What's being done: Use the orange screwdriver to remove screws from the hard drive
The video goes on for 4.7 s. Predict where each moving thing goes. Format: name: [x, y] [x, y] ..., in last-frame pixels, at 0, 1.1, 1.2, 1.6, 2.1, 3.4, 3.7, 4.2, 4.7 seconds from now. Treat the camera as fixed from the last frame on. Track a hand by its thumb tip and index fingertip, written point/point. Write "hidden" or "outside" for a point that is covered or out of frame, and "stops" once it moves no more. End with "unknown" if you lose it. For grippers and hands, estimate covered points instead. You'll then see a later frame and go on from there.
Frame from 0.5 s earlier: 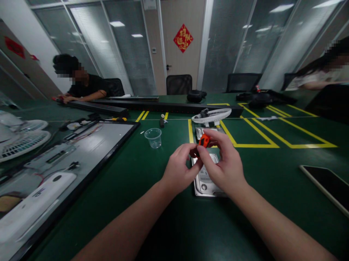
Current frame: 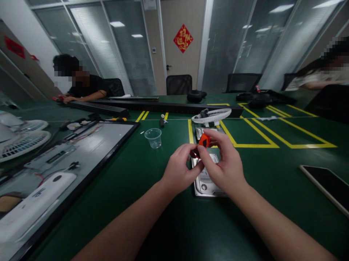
left hand: [201, 160]/[201, 152] [201, 159]/[202, 155] [200, 158]/[202, 156] [200, 158]/[201, 155] [200, 158]/[200, 155] [201, 157]/[200, 162] stops
right hand: [202, 149]/[203, 131] [201, 149]/[203, 133] [202, 149]/[203, 132] [200, 149]/[203, 132] [200, 150]/[203, 132] [200, 150]/[201, 131] [199, 150]/[203, 138] stops

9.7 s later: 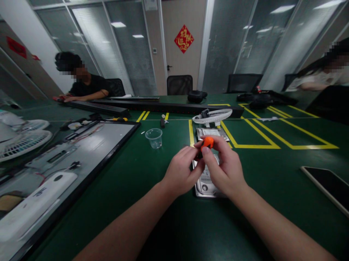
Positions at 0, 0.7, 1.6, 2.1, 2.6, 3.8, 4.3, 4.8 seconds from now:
left hand: [204, 159]/[202, 162] [203, 159]/[200, 162] [202, 158]/[201, 163] [202, 159]/[201, 163] [201, 157]/[202, 158] [201, 158]/[203, 156] stops
right hand: [203, 150]/[200, 140] [201, 151]/[203, 143] [203, 151]/[202, 134] [202, 152]/[203, 133] [204, 149]/[205, 129] stops

